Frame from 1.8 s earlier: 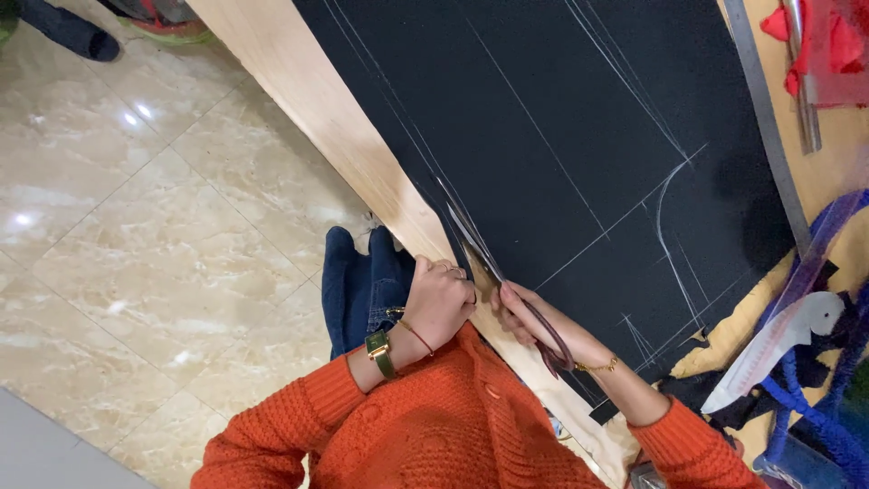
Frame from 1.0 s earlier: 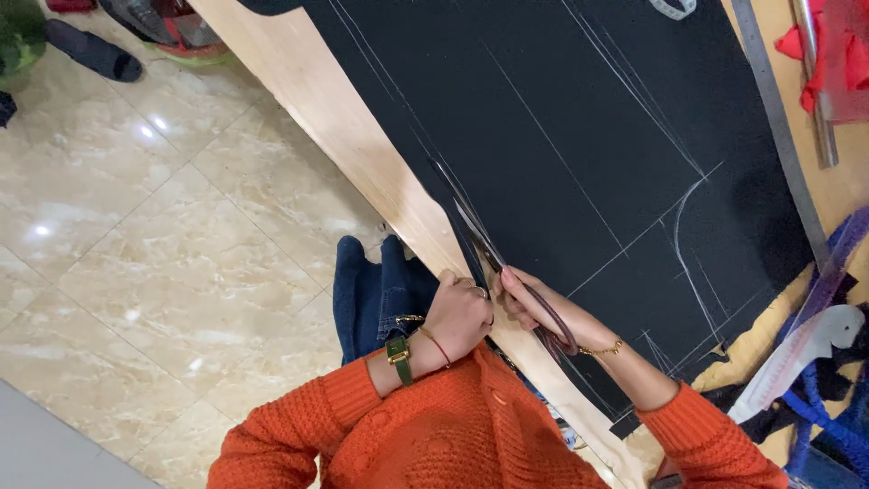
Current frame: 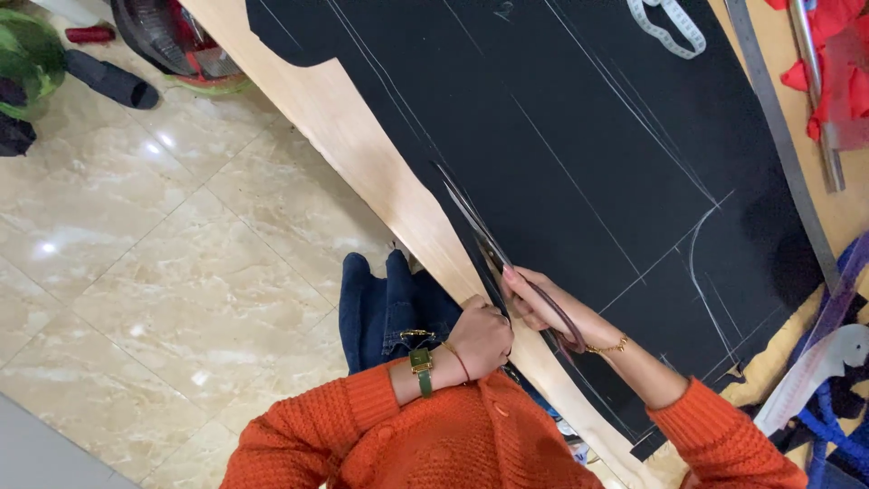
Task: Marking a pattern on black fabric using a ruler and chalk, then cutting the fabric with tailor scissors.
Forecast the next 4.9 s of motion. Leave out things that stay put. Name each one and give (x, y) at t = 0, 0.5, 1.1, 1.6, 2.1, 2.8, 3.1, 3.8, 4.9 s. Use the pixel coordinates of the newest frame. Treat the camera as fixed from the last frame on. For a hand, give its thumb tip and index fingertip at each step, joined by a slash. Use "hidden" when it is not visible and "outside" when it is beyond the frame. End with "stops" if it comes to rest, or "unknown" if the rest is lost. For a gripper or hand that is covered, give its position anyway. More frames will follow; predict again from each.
large tailor scissors: (502, 265) (483, 237) (487, 235) (495, 244) (482, 236) (467, 210) (467, 209) (452, 182) (411, 123)
narrow black fabric strip: (496, 299) (496, 297) (480, 272) (460, 251) (445, 249) (439, 243) (438, 244) (438, 242) (429, 234)
left hand: (506, 352)/(499, 349) (505, 356)/(500, 350) (511, 316)/(504, 313) (422, 175)/(394, 159) (412, 159)/(404, 165) (412, 156)/(408, 168) (413, 158)/(409, 169) (412, 159)/(407, 172) (405, 157)/(399, 166)
right hand: (500, 265)/(500, 293) (482, 238)/(484, 269) (496, 254)/(479, 259) (510, 247)/(483, 239) (498, 246)/(469, 233) (488, 218)/(457, 214) (479, 212)/(454, 232) (458, 184)/(448, 215) (416, 123)/(417, 164)

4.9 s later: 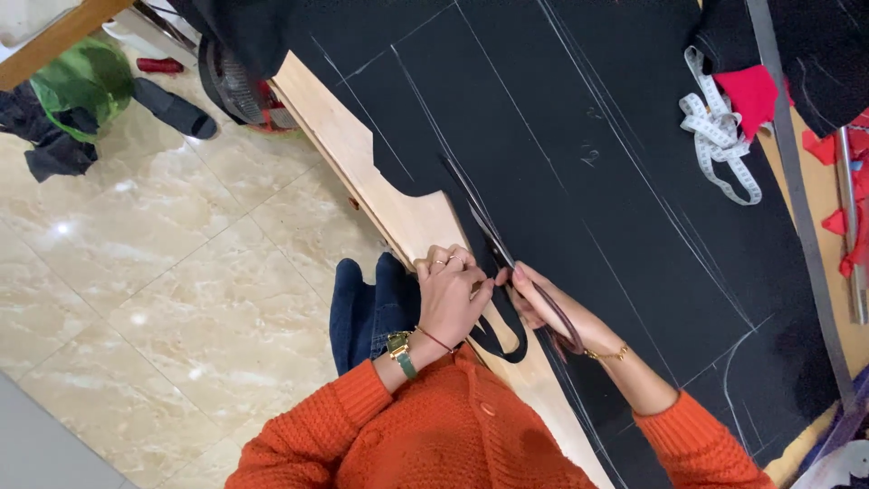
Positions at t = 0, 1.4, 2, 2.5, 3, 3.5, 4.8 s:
large tailor scissors: (504, 258) (470, 199) (459, 178) (454, 168) (445, 154) (446, 154) (453, 143)
narrow black fabric strip: (508, 355) (504, 353) (504, 355) (505, 358) (505, 355) (473, 309) (414, 230)
left hand: (491, 280)/(483, 285) (488, 283)/(479, 288) (488, 283)/(478, 290) (489, 284)/(478, 290) (489, 284)/(477, 292) (467, 242)/(459, 244) (398, 128)/(358, 97)
right hand: (511, 264)/(503, 291) (473, 200)/(466, 229) (460, 176)/(461, 213) (456, 168)/(459, 206) (445, 157)/(450, 193) (444, 160)/(451, 192) (455, 149)/(458, 172)

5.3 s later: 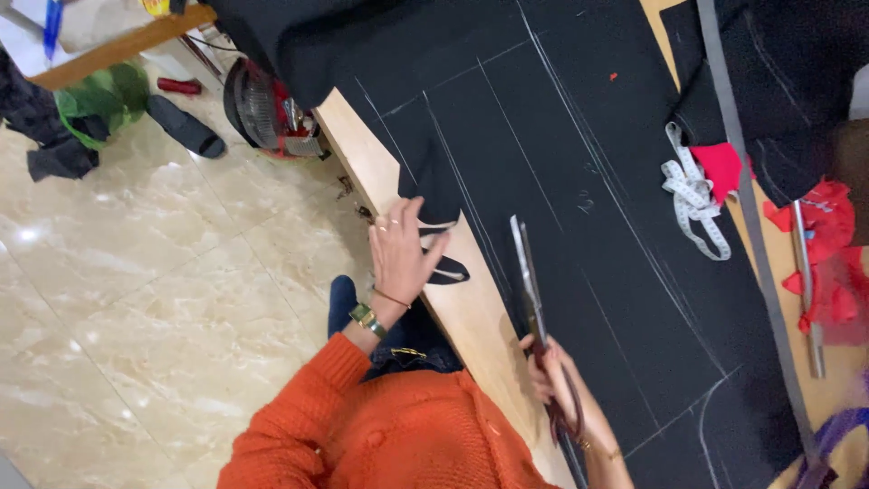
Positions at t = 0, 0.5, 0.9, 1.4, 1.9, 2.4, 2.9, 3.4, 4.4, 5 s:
large tailor scissors: (536, 326) (513, 349) (489, 337) (431, 269) (399, 260) (414, 270) (417, 295) (514, 287) (577, 294) (575, 292)
narrow black fabric strip: (445, 269) (441, 275) (423, 274) (388, 256) (242, 132) hidden hidden hidden hidden hidden
left hand: (445, 232)/(420, 200) (422, 221)/(413, 224) (408, 225)/(396, 221) (372, 223)/(363, 207) (257, 94)/(244, 83) outside (216, 40)/(212, 51) (475, 236)/(489, 170) (455, 122)/(463, 75) (472, 69)/(452, 16)
right hand: (545, 349)/(517, 349) (537, 365)/(484, 351) (505, 333)/(469, 361) (432, 274)/(415, 270) (414, 277)/(381, 272) (428, 295)/(396, 281) (427, 311)/(398, 293) (498, 298)/(505, 300) (555, 286)/(572, 304) (552, 288)/(571, 305)

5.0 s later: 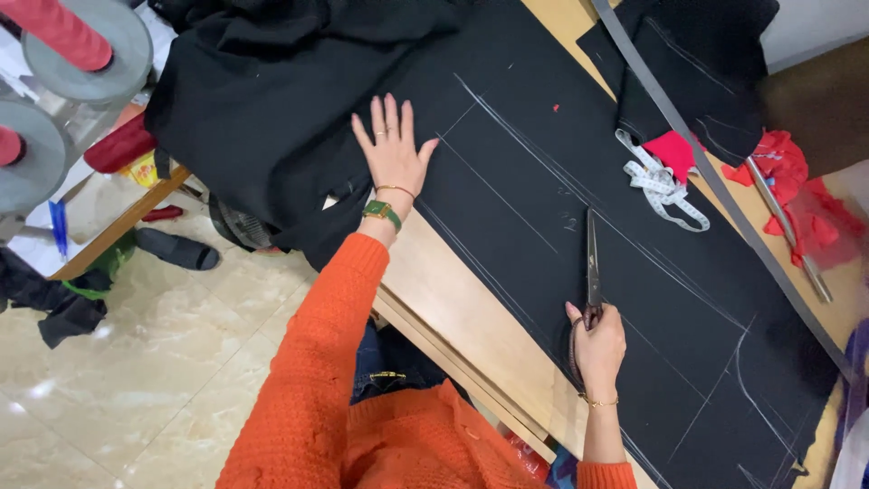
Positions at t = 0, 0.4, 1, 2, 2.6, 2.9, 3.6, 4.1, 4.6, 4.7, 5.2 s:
large tailor scissors: (592, 302) (594, 300) (595, 297) (346, 248) (324, 178) (332, 185) (339, 198) (363, 172) (371, 164) (376, 157) (380, 148)
left hand: (438, 140)/(407, 103) (440, 132)/(436, 93) (400, 218)/(373, 169) (339, 172)/(359, 144) (339, 170)/(355, 140) (338, 166)/(355, 138) (334, 159)/(353, 136) (333, 158)/(351, 133) (330, 151)/(348, 130) stops
right hand: (571, 305)/(592, 313) (574, 306)/(591, 321) (579, 303)/(594, 323) (362, 250)/(326, 248) (332, 180)/(295, 184) (340, 194)/(294, 203) (347, 204)/(312, 209) (369, 175)/(335, 182) (378, 162)/(345, 173) (386, 153)/(352, 164) (392, 146)/(357, 159)

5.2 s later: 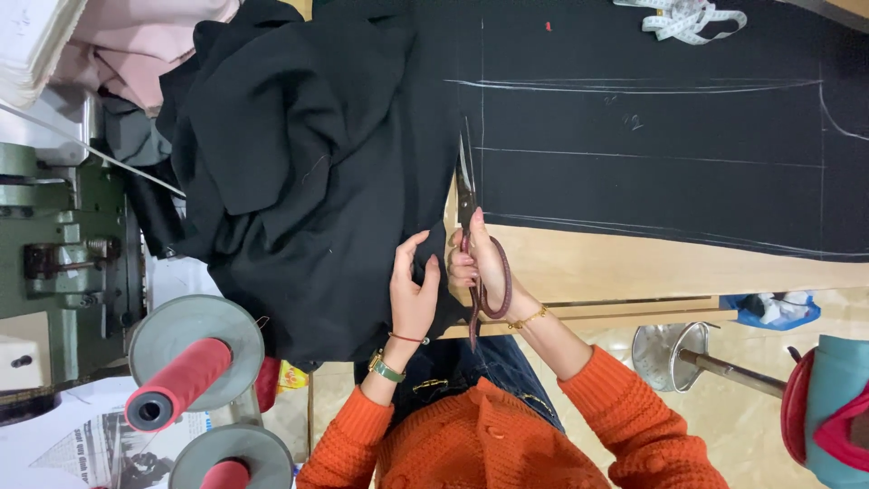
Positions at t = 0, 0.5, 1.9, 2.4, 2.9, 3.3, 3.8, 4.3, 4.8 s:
large tailor scissors: (468, 217) (467, 180) (466, 162) (532, 248) (596, 326) (630, 349) (745, 407) (801, 442) outside
left hand: (433, 258)/(427, 231) (432, 259)/(426, 233) (429, 255)/(426, 234) (393, 170)/(409, 155) (456, 210)/(440, 162) (553, 253)/(546, 209) (669, 284)/(647, 238) (695, 281)/(646, 227) (632, 274)/(638, 245)
right hand: (480, 209)/(454, 241) (480, 174)/(449, 207) (469, 156)/(454, 191) (552, 249)/(519, 281) (617, 333)/(573, 343) (652, 361)/(605, 365) (766, 421)/(719, 415) (822, 457)/(773, 442) outside/(842, 363)

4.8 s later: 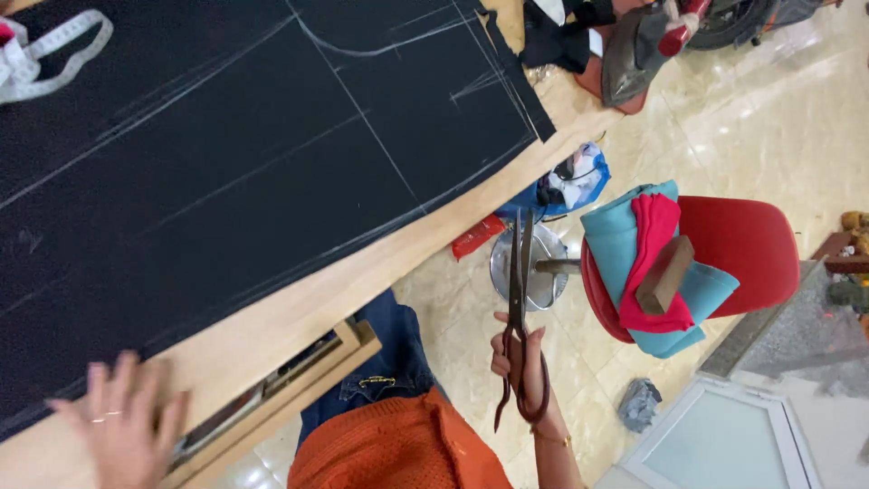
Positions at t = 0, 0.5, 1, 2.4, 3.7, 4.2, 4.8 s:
large tailor scissors: (517, 315) (501, 236) (492, 223) (495, 179) (549, 203) (573, 50) outside
chalk-marked black fabric: (122, 247) (122, 247) (122, 247) (222, 202) (182, 215) stops
left hand: (181, 395)/(156, 365) (464, 206)/(470, 187) (476, 171)/(472, 177) (480, 167)/(483, 163) (486, 176)/(485, 168) (496, 111)/(493, 93) (514, 63)/(487, 21)
right hand: (542, 323)/(495, 316) (530, 241)/(479, 235) (512, 231)/(468, 228) (498, 177)/(465, 188) (553, 215)/(536, 214) (570, 63)/(564, 55) outside

